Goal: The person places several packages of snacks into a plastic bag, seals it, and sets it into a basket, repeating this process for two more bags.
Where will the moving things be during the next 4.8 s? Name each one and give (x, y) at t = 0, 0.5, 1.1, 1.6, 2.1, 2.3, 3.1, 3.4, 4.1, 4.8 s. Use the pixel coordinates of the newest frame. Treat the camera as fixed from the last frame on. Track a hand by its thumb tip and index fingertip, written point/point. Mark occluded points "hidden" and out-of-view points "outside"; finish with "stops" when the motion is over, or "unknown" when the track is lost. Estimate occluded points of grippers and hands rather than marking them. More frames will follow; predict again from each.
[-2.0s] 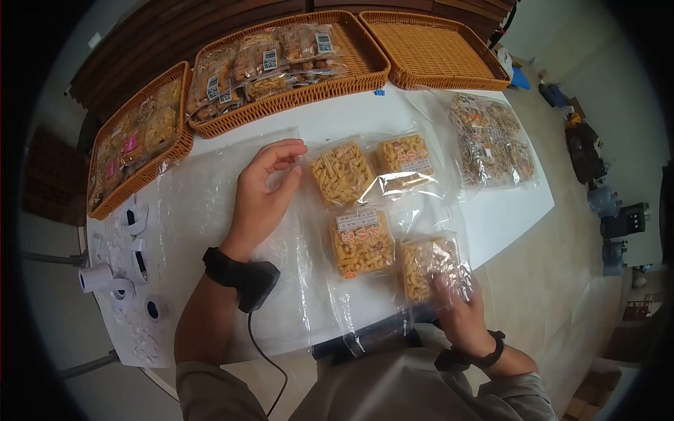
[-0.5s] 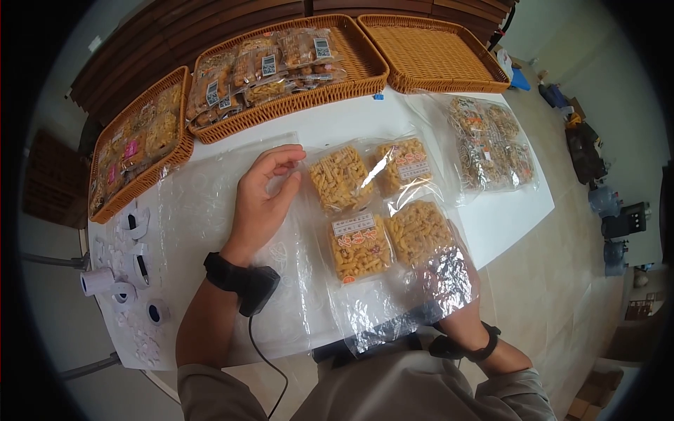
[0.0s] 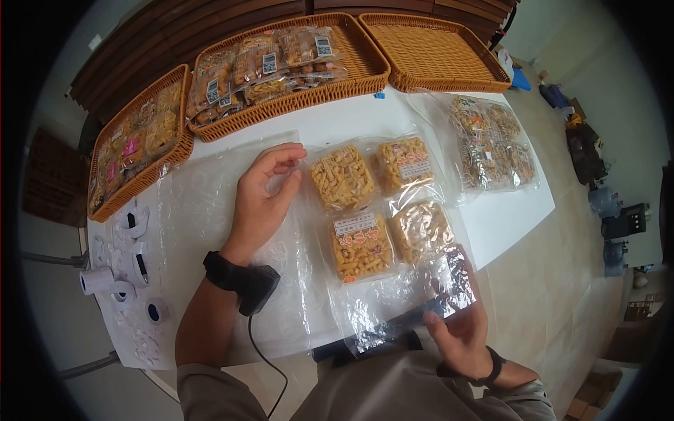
clear plastic bag of yellow snack packs: (383, 223) (384, 222) (384, 220) (384, 217) (385, 218) (385, 218) (410, 222) (398, 233) stops
right hand: (429, 319)/(455, 261) (419, 309)/(421, 280) (418, 310)/(417, 275) (394, 318)/(388, 276) (488, 320)/(484, 308) (471, 298)/(454, 280) (472, 305)/(471, 295) (479, 310)/(482, 289) (325, 300)/(300, 283) (300, 289)/(297, 279)

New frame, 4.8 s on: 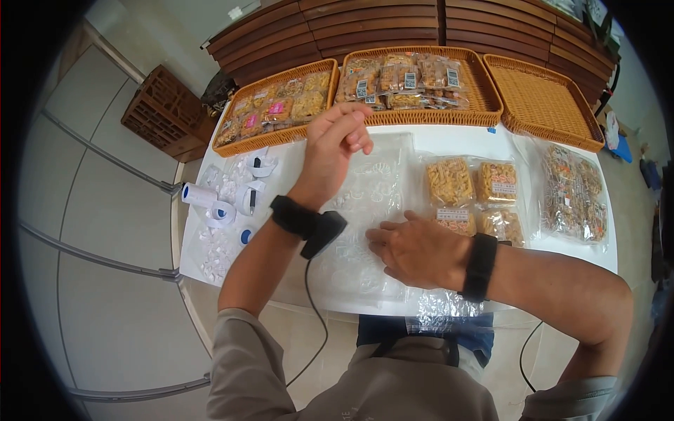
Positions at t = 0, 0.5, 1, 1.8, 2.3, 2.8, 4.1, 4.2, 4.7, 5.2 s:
clear plastic bag of yellow snack packs: (474, 210) (474, 210) (474, 210) (484, 228) stops
left hand: (357, 114)/(369, 114) (331, 244)/(343, 211) (388, 337)/(408, 312) (402, 321)/(418, 319) (406, 317)/(406, 316) (407, 318)/(405, 315) (452, 345)/(472, 314) (454, 337)/(470, 310) (436, 320)/(440, 312) (416, 298)/(410, 300)
right hand: (387, 257)/(387, 251) (394, 247)/(397, 248) (540, 305)/(540, 289) (519, 323)/(517, 316) (523, 323)/(527, 315) (528, 323)/(533, 317) (524, 326)/(532, 321) (529, 324)/(538, 320) (532, 302)/(538, 304) (528, 294)/(535, 299)

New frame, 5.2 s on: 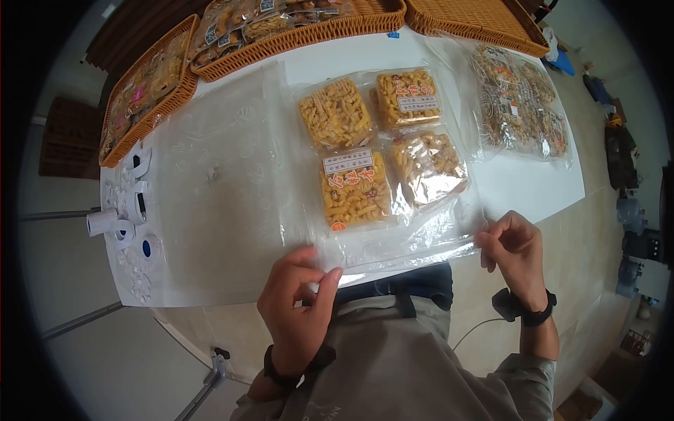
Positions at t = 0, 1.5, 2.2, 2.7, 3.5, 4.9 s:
clear plastic bag of yellow snack packs: (386, 166) (388, 171) (385, 171) (376, 186) (382, 217) (436, 223)
square yellow snack pack: (429, 166) (431, 183) (428, 186) (421, 196) (440, 242) (456, 249)
left hand: (329, 271)/(320, 278) (364, 273)/(381, 276) (341, 270)/(367, 273) (305, 286)/(334, 310) (176, 295)/(254, 283) (257, 172)/(232, 75)
right hand: (481, 235)/(492, 241) (465, 256)/(466, 263) (467, 265)/(463, 273) (484, 238)/(458, 235) (478, 194)/(431, 196) (592, 213)/(543, 190)

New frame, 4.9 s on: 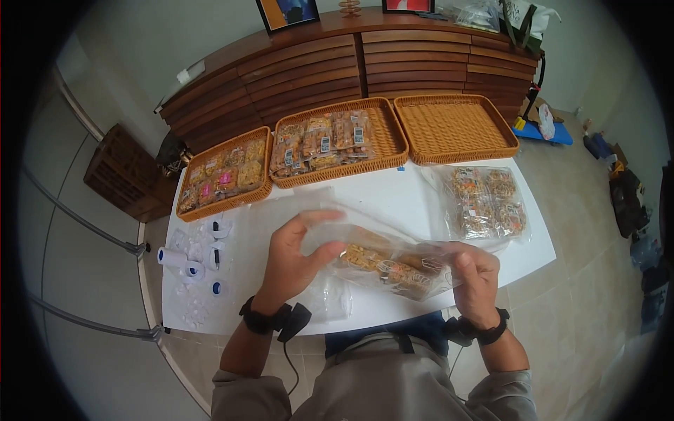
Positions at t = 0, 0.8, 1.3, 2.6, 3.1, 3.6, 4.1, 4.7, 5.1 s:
clear plastic bag of yellow snack packs: (390, 261) (371, 232) (358, 246) (378, 233) (445, 180) (464, 123) (457, 116) (449, 119) (444, 115)
left hand: (342, 245)/(331, 213) (321, 209)/(335, 227) (302, 205)/(313, 236) (411, 193)/(401, 180) (395, 175)/(402, 176) (405, 183)/(412, 180) (428, 245)/(431, 240) (413, 234)/(422, 236) (413, 235)/(421, 236)
right hand: (458, 254)/(437, 251) (390, 273)/(401, 203) (406, 275)/(417, 253) (412, 213)/(415, 229) (510, 174)/(494, 178) (512, 136)/(491, 135) (476, 123)/(470, 118) (465, 128)/(456, 129) (469, 128)/(475, 135)

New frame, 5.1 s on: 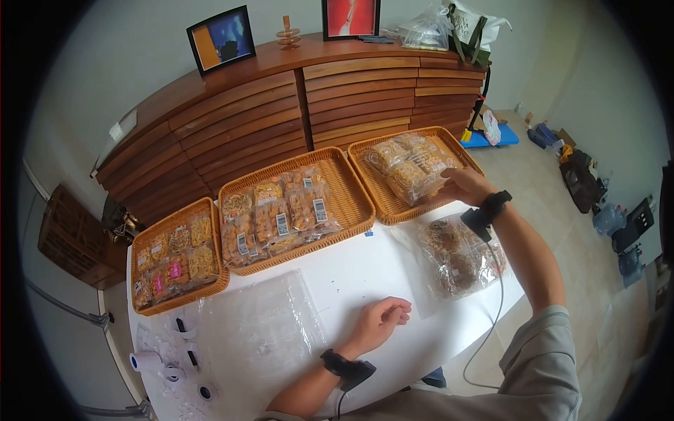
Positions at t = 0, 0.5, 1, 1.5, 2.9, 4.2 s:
clear plastic bag of yellow snack packs: (411, 166) (410, 167) (410, 167) (413, 168) (430, 172) hidden
clear plastic bag of multicolored snack packs: (459, 256) (459, 256) (459, 256) (459, 256) (459, 260) (420, 153)
left hand: (399, 309)/(406, 307) (400, 311)/(407, 308) (400, 310)/(407, 308) (399, 311)/(407, 308) (426, 257)/(428, 265) (410, 168)/(413, 166)
right hand: (439, 176)/(444, 180) (456, 189)/(451, 177) (455, 190)/(453, 186) (446, 196)/(443, 187) (488, 248)/(481, 245) (437, 146)/(437, 136)

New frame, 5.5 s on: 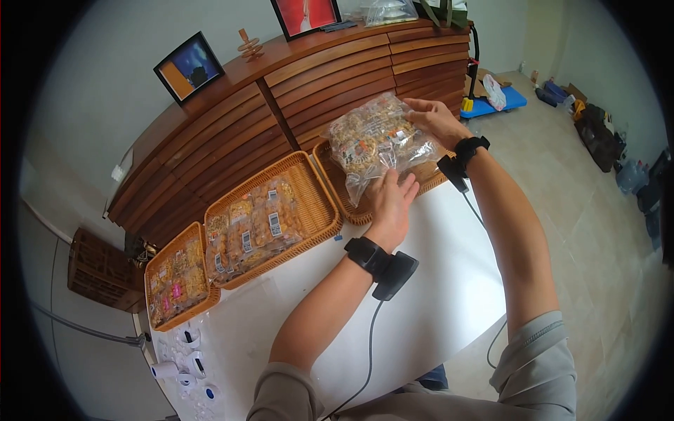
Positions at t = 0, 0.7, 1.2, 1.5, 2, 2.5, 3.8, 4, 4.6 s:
clear plastic bag of multicolored snack packs: (377, 139) (381, 146) (378, 146) (378, 147) (376, 144) (375, 144) (363, 152) stops
left hand: (395, 168)/(396, 169) (359, 187)/(379, 200) (370, 192)/(372, 187) (377, 199)/(370, 186) (365, 186)/(356, 173) (370, 199)/(332, 170) (312, 319)/(319, 294) (262, 328)/(264, 305) (291, 407)/(255, 376)
right hand: (406, 116)/(401, 103) (454, 132)/(452, 145) (427, 141)/(426, 147) (421, 146)/(423, 154) (417, 150)/(425, 162) (421, 151)/(432, 156) (366, 237)/(358, 242) (324, 256)/(315, 265) (302, 269)/(294, 276)

